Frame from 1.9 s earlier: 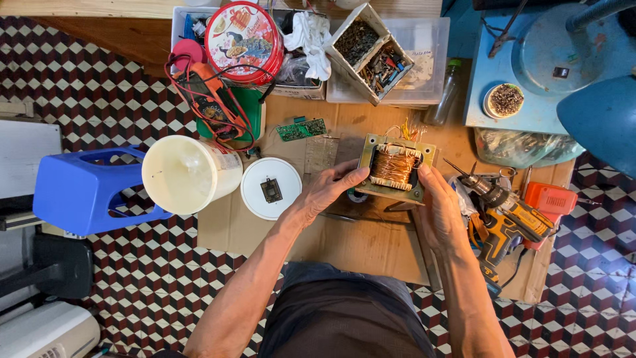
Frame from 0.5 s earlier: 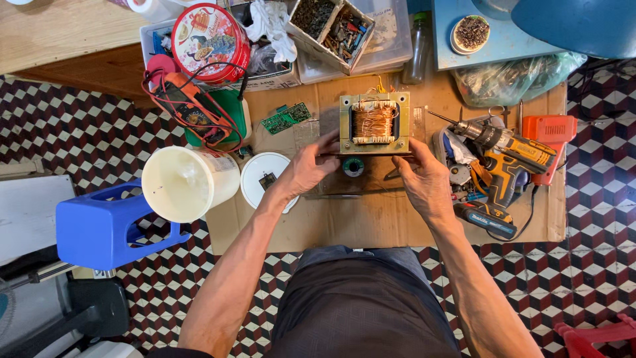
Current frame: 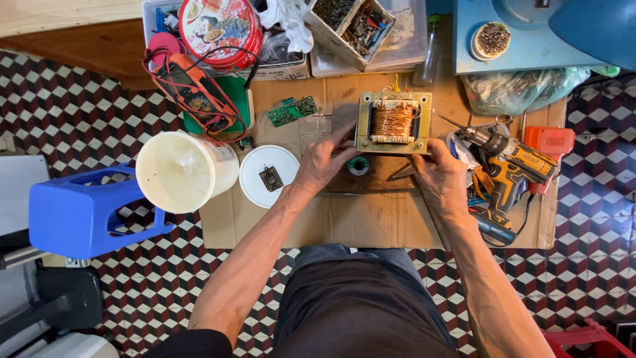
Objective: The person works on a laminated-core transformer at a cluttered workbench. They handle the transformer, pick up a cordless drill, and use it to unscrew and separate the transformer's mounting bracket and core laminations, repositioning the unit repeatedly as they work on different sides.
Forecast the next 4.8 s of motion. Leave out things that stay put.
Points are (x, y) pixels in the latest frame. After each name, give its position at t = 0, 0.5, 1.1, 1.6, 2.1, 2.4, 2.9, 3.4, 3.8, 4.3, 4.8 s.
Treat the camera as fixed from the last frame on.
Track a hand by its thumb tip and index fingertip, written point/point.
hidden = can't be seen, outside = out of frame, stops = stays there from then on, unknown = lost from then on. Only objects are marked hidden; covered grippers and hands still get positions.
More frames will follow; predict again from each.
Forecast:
left hand: (358, 151)/(354, 119) (361, 155)/(352, 120) (357, 154)/(352, 126) (355, 152)/(354, 148) (356, 154)/(354, 149) (355, 152)/(353, 147) (349, 144)/(356, 146) (348, 132)/(356, 147) (359, 138)/(360, 147) (358, 138)/(359, 145) (401, 171)/(388, 129)
right hand: (414, 155)/(420, 143) (414, 154)/(416, 142) (410, 158)/(412, 146) (413, 155)/(414, 154) (408, 155)/(407, 153) (409, 157)/(408, 153) (413, 157)/(408, 151) (452, 163)/(448, 157) (488, 178)/(484, 173) (496, 202)/(492, 198) (450, 178)/(453, 168)

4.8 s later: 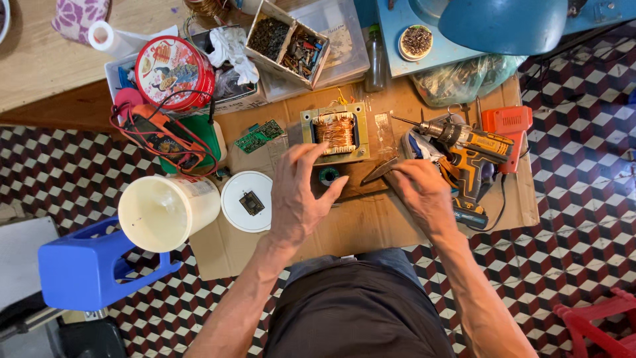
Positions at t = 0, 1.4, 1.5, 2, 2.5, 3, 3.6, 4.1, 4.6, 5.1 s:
copper-wound transformer: (336, 133) (333, 145) (336, 143) (353, 133) (351, 133) (349, 129) (340, 131) (341, 129) (334, 132) (336, 133)
yellow and black cordless drill: (476, 145) (476, 145) (476, 145) (476, 145) (476, 145) (476, 145) (475, 145) (503, 161) (497, 206) (413, 172)
left hand: (342, 180)/(318, 145) (293, 131)/(304, 133) (298, 130)/(310, 127) (307, 121)/(316, 128) (301, 129)/(314, 126) (308, 161)/(316, 142) (305, 148)/(322, 155) (305, 150)/(317, 152) stops
right hand: (401, 176)/(402, 166) (465, 163)/(479, 160) (441, 145)/(441, 140) (374, 109)/(361, 116) (376, 111)/(365, 116) (415, 167)/(418, 159) (450, 176)/(477, 173) (464, 200)/(487, 193) (448, 231)/(454, 211) (387, 221)/(405, 192)

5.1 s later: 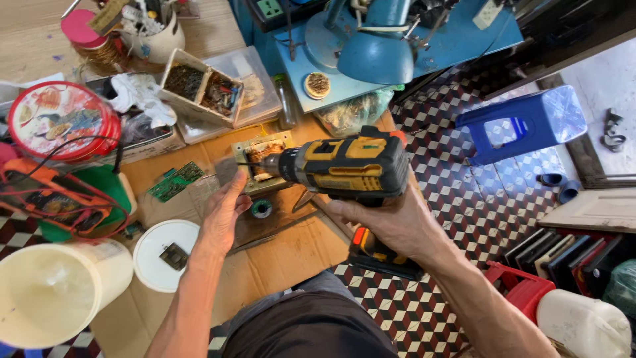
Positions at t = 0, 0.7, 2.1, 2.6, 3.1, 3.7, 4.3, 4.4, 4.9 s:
yellow and black cordless drill: (348, 167) (354, 164) (352, 170) (319, 121) (319, 127) (295, 130) (304, 129) stops
right hand: (338, 207)/(344, 185) (339, 206)/(343, 187) (335, 212)/(338, 188) (320, 177)/(317, 161) (323, 182)/(321, 169) (302, 181)/(293, 159) (328, 172)/(304, 165) (325, 170)/(315, 155) (317, 177)/(311, 156)

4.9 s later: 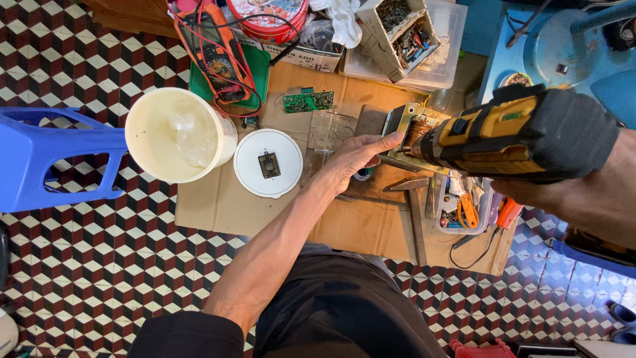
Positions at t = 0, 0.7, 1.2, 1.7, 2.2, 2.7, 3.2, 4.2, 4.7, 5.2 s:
copper-wound transformer: (417, 131) (426, 139) (425, 140) (426, 140) (427, 138) (423, 137) (427, 138) (431, 139) (439, 142) (441, 142)
yellow and black cordless drill: (519, 134) (562, 246) (504, 200) (517, 205) (517, 205) (517, 205) (517, 205) (496, 200) (495, 200) (618, 273)
left hand: (397, 140)/(394, 154) (393, 140)/(388, 147) (393, 138)/(382, 146) (397, 140)/(385, 139) (396, 141)/(385, 141) (397, 141)/(385, 140) (396, 141)/(383, 137) (404, 146)/(379, 122) (437, 178)/(477, 111) (436, 179)/(470, 113)
right hand: (496, 196)/(498, 168) (527, 249)/(538, 233) (484, 204)/(479, 201) (437, 184)/(451, 163) (448, 177)/(445, 160) (427, 176)/(431, 164) (433, 174)/(427, 176) (482, 226)/(497, 230) (476, 222)/(498, 222) (577, 282)/(591, 256)

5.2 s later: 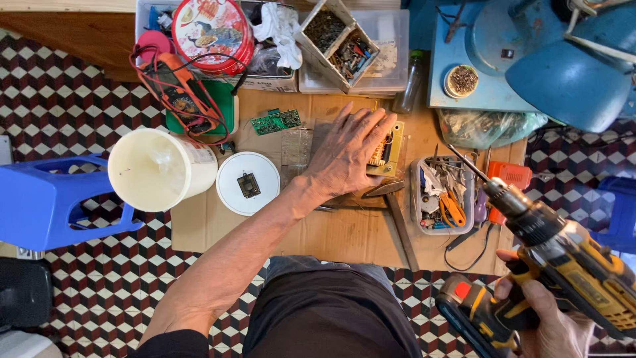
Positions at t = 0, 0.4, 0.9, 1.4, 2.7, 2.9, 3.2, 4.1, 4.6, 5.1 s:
yellow and black cordless drill: (571, 262) (545, 239) (538, 235) (539, 241) (519, 178) (513, 178) (504, 159) (477, 158) (460, 148) (570, 264)
left hand: (382, 182)/(392, 115) (384, 184)/(389, 114) (389, 185)/(389, 113) (388, 187)/(389, 114) (385, 185)/(388, 113) (384, 187)/(388, 114) (385, 188)/(389, 116) (383, 187)/(390, 115) (382, 182)/(392, 116) (393, 189)/(393, 111)
right hand: (522, 275)/(538, 246) (500, 269)/(517, 248) (491, 264)/(507, 244) (493, 269)/(509, 245) (495, 225)/(501, 205) (495, 220)/(500, 199) (496, 218)/(499, 197) (496, 204)/(497, 181) (477, 194)/(497, 167) (519, 278)/(533, 271)

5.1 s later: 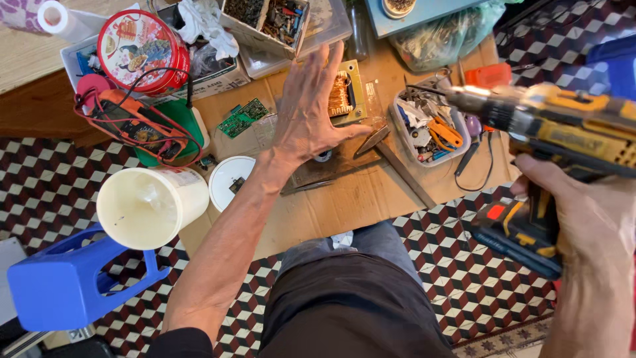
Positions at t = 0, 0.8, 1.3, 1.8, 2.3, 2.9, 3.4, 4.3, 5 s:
yellow and black cordless drill: (566, 124) (565, 159) (553, 118) (493, 100) (475, 101) (442, 106) stops
white round lid with socket: (235, 184) (235, 184) (235, 184) (235, 184) (235, 184) (235, 184) (238, 189) (194, 226) (159, 239)
cream plastic bucket: (148, 206) (148, 206) (148, 206) (148, 206) (148, 206) (148, 206) (148, 206) (148, 206) (161, 227)
left hand: (367, 128)/(332, 45) (428, 140)/(437, 114) (431, 149)/(436, 123) (385, 179)/(372, 161) (298, 236)/(287, 228) (206, 221)/(208, 222) (212, 207)/(213, 207) (168, 290)/(161, 280) (107, 248)/(106, 239)
right hand: (523, 162)/(535, 150) (530, 168)/(528, 162) (518, 131)/(514, 126) (468, 114)/(467, 110) (453, 119)/(453, 120) (409, 167)/(420, 160) (364, 216)/(381, 200) (184, 224)/(186, 198) (172, 229)/(167, 204)

